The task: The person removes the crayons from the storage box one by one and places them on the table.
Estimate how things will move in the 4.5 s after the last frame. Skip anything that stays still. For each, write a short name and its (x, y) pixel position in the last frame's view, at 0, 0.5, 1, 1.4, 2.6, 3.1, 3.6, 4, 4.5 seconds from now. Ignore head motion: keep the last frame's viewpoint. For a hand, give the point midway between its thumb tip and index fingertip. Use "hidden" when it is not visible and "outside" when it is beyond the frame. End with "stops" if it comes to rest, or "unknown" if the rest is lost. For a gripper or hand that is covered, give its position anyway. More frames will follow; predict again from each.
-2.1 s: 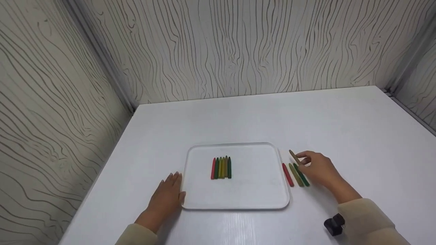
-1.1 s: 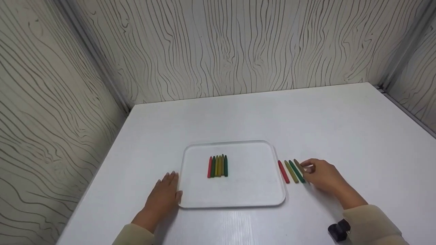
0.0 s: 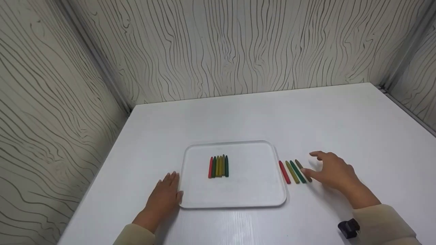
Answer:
right hand: (310, 169) (307, 160) (295, 155) (284, 154) (243, 161) (234, 166) (231, 171) (231, 172) (235, 170)

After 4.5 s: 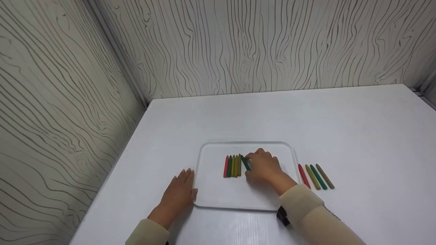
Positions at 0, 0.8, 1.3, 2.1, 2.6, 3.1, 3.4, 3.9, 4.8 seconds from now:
dark green crayon: (246, 164) (249, 160) (259, 156) (290, 156) (309, 159) (325, 167) (329, 171) (331, 173) (332, 175)
right hand: (251, 171) (256, 168) (265, 164) (297, 164) (314, 168) (330, 176) (334, 180) (336, 182) (339, 168)

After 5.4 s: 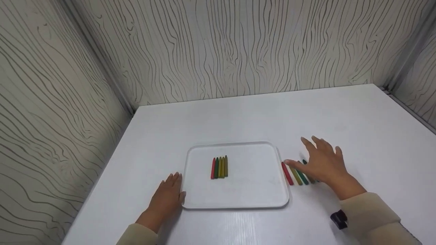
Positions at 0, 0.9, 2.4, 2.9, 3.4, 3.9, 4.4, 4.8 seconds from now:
olive-brown crayon: (226, 166) (226, 166) (226, 165) (227, 164) (228, 162) (231, 164) (235, 158) (247, 153)
right hand: (299, 156) (260, 155) (230, 172) (232, 172) (238, 171) (241, 172) (245, 167) (258, 163)

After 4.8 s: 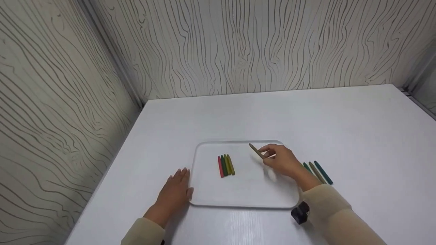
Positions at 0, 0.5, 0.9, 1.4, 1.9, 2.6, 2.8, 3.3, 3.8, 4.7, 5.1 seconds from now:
olive-brown crayon: (258, 152) (280, 150) (304, 152) (322, 163) (328, 171) stops
right hand: (267, 162) (289, 160) (311, 163) (331, 173) (337, 180) (336, 174) (338, 170) (327, 158) (298, 152) (257, 156) (246, 158)

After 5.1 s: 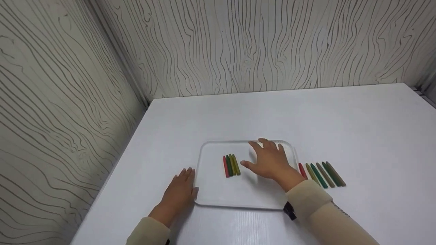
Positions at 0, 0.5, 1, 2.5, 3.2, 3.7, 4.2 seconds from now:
mustard yellow crayon: (236, 165) (236, 165) (236, 163) (253, 157) (287, 154) (315, 158) (335, 164)
right hand: (251, 158) (243, 164) (242, 169) (261, 165) (294, 162) (321, 166) (342, 174)

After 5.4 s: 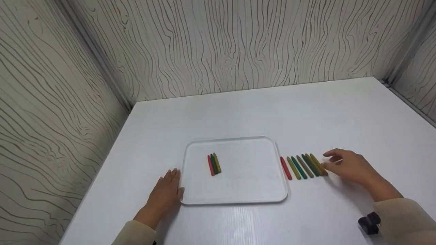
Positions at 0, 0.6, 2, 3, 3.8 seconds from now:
right hand: (326, 166) (317, 155) (242, 155) (223, 165) (224, 168)

